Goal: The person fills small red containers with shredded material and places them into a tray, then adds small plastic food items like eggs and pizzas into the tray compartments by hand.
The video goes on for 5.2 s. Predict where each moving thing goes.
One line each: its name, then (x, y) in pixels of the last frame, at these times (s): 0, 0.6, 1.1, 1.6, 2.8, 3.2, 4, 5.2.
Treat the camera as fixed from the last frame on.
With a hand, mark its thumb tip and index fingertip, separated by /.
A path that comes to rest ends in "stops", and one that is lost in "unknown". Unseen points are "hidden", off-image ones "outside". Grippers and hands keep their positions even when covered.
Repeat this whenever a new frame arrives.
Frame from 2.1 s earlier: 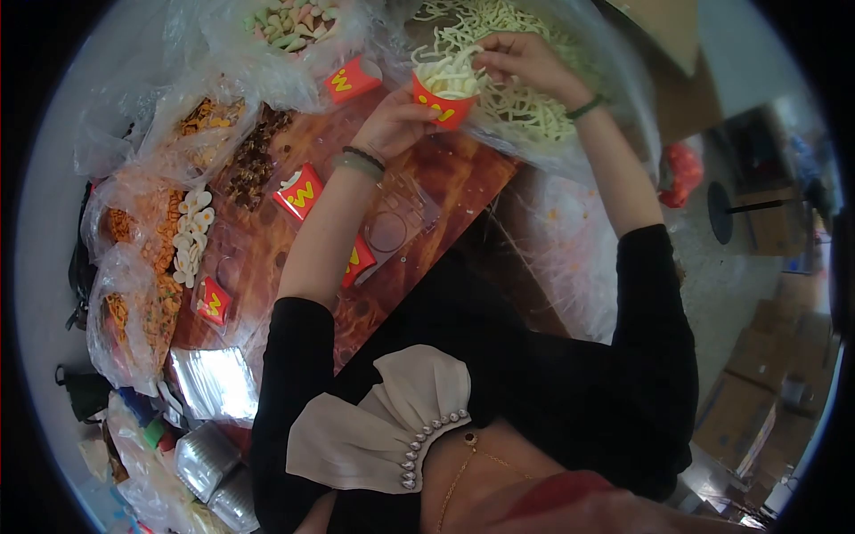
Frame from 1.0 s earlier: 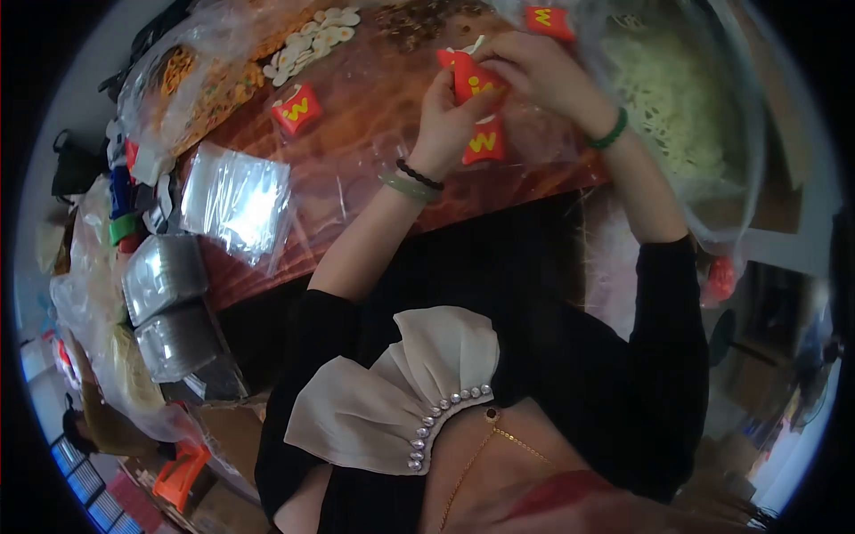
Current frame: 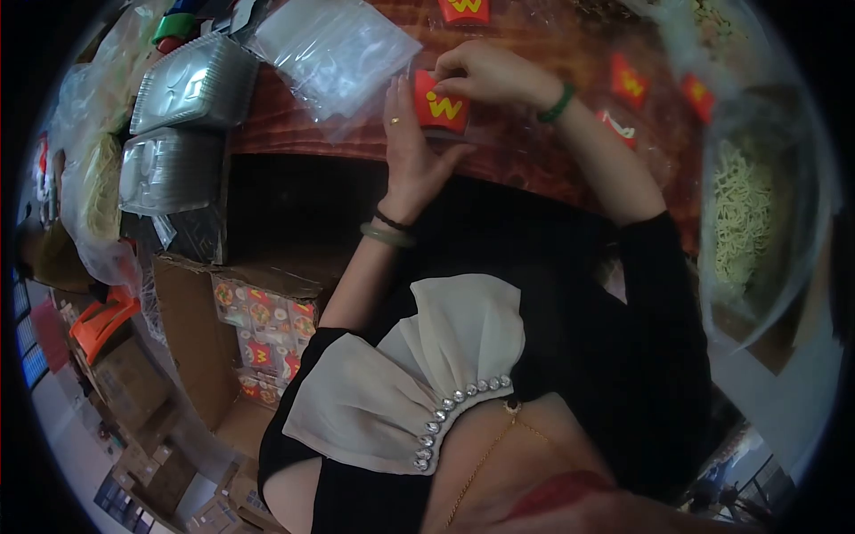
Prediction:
red fries carton with yellow W: (441, 104) (460, 97) stops
handful of toy fried eggs: hidden hidden hidden outside (475, 18) (463, 61) (620, 116) (614, 185)
toy fried egg: hidden hidden hidden hidden hidden hidden (641, 98) (657, 88)
left hand: (470, 145)/(406, 79) (501, 90)/(470, 33) outside outside outside (450, 23)/(479, 34) (639, 82)/(649, 101) (643, 165)/(641, 170)
right hand: (437, 89)/(442, 78) (545, 21)/(537, 9) outside unknown

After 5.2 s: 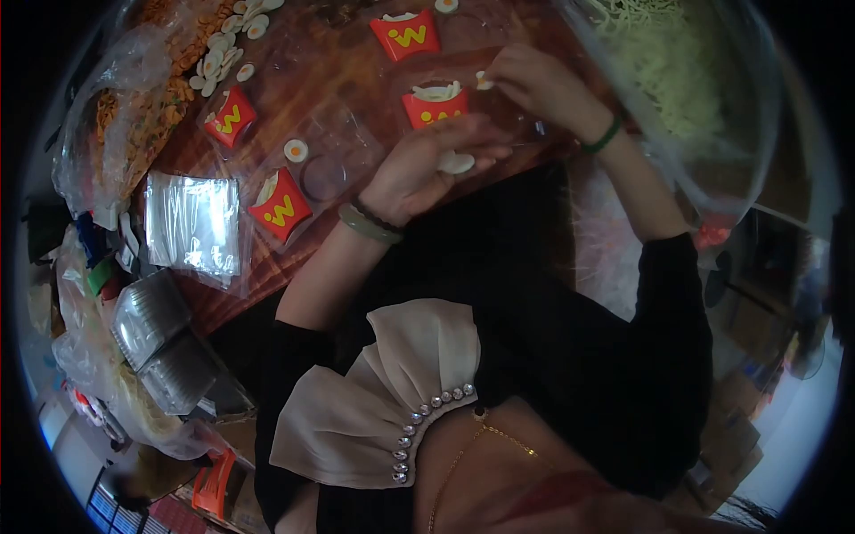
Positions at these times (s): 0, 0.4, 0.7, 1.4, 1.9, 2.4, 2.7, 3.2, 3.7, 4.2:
handful of toy fried eggs: (456, 163) (460, 163) (462, 161) (202, 36) hidden hidden hidden hidden hidden hidden
handful of toy pizza slices: hidden hidden hidden hidden hidden (110, 108) (106, 107) (100, 112) (110, 167) (200, 161)
left hand: (465, 120)/(482, 115) (469, 130)/(477, 116) (470, 127)/(479, 114) (207, 21)/(196, 16) (128, 95)/(122, 92) (136, 90)/(134, 92) (100, 110)/(107, 94) (89, 123)/(88, 115) (91, 157)/(94, 142) (190, 152)/(190, 144)
right hand: (497, 88)/(494, 75) (493, 83)/(493, 71) (490, 78)/(492, 68) (340, 10)/outside (122, 113)/(125, 89) (118, 105)/(122, 87) (120, 102)/(125, 87) (90, 111)/(95, 91) (216, 46)/(221, 41) (263, 73)/(261, 71)

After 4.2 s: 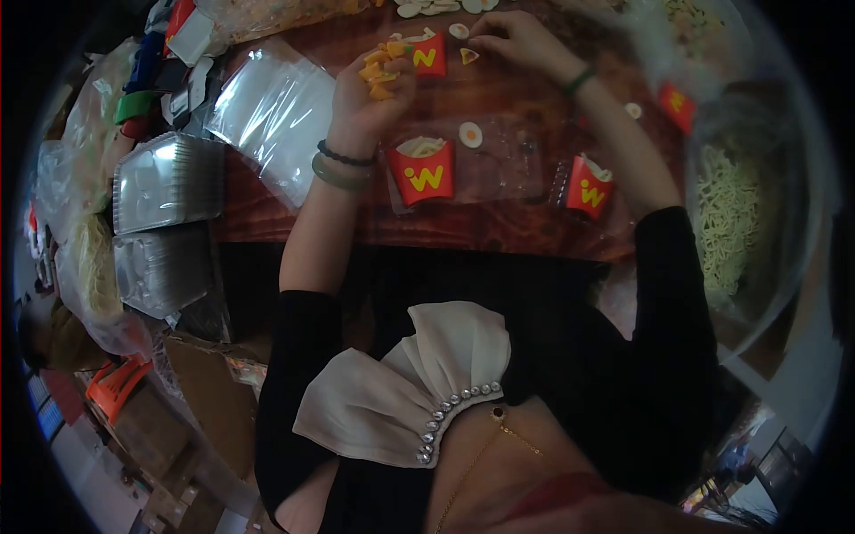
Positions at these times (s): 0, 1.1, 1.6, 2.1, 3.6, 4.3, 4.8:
handful of toy pizza slices: (382, 69) (399, 74) (398, 78) (414, 83) (406, 87) (417, 77) (427, 76)
toy pizza slice: hidden (416, 52) (464, 49) hidden (458, 46) stops
toy pizza slice: hidden hidden hidden (427, 44) (468, 46) stops
left hand: (377, 51)/(389, 46) (390, 52)/(409, 49) (391, 56)/(416, 49) (412, 51)/(429, 41) (400, 55)/(417, 56) (399, 55)/(430, 49) (412, 49)/(441, 40)
right hand: (476, 45)/(471, 40) (475, 46)/(472, 36) (466, 54)/(475, 49) (467, 41)/(466, 35) (474, 67)/(470, 58) (484, 65)/(488, 57) unknown

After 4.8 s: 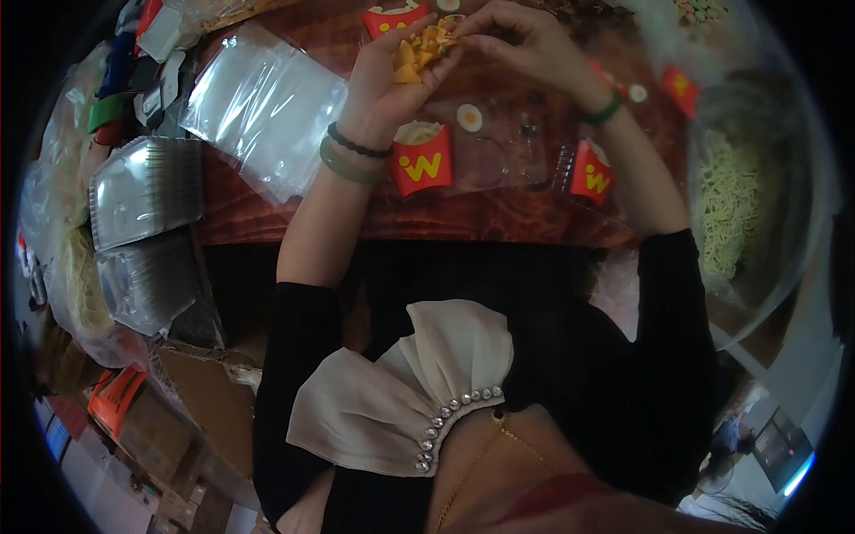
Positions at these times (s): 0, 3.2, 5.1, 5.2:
handful of toy pizza slices: (421, 55) (423, 98) (477, 163) (481, 170)
left hand: (404, 25)/(436, 15) (417, 62)/(434, 51) (468, 133)/(489, 115) (472, 134)/(493, 118)

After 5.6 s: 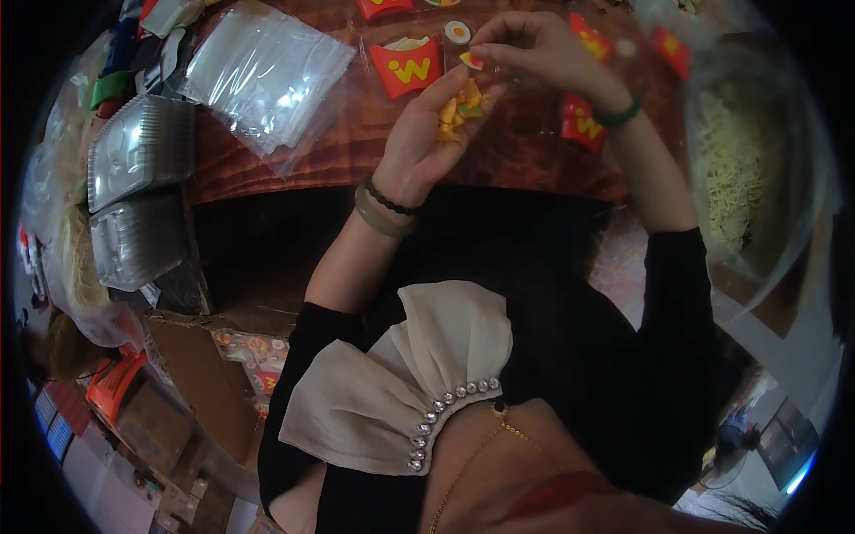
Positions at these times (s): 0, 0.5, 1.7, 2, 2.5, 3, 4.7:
handful of toy pizza slices: (458, 109) (447, 117) (443, 127) (443, 127) (446, 125) (494, 139) (436, 132)
toy pizza slice: (472, 60) (456, 52) stops
left hand: (455, 73)/(474, 65) (435, 85)/(453, 70) (433, 92)/(453, 79) (434, 90)/(454, 78) (431, 89)/(454, 74) (481, 97)/(523, 87) (422, 95)/(451, 79)
right hand: (481, 50)/(473, 47) (462, 59)/(467, 49) (467, 70)/(465, 58) (459, 68)/(455, 61) (489, 106)/(476, 93) (632, 202)/(635, 194) unknown

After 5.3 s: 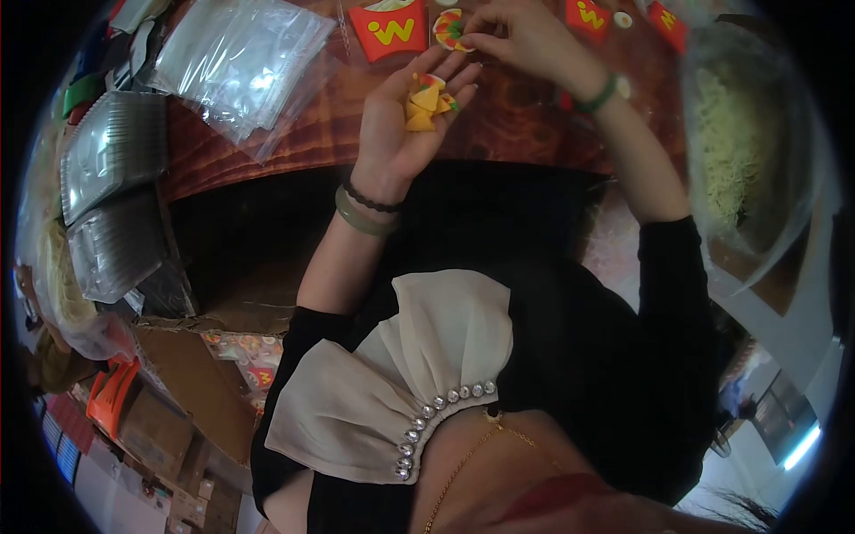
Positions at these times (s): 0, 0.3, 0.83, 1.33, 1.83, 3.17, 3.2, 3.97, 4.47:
handful of toy pizza slices: (429, 103) (440, 100) (451, 105) (450, 103) (472, 103) (490, 92) (499, 90) (587, 49) (590, 56)
toy pizza slice: hidden (435, 76) (473, 44) stops
toy pizza slice: hidden hidden hidden hidden hidden hidden hidden (604, 53) (618, 43)
left hand: (413, 62)/(443, 47) (415, 57)/(451, 44) (452, 60)/(475, 52) (449, 60)/(467, 52) (450, 54)/(507, 50) (477, 40)/(518, 46) (493, 39)/(532, 47) (593, 17)/(613, 31) (613, 33)/(614, 36)

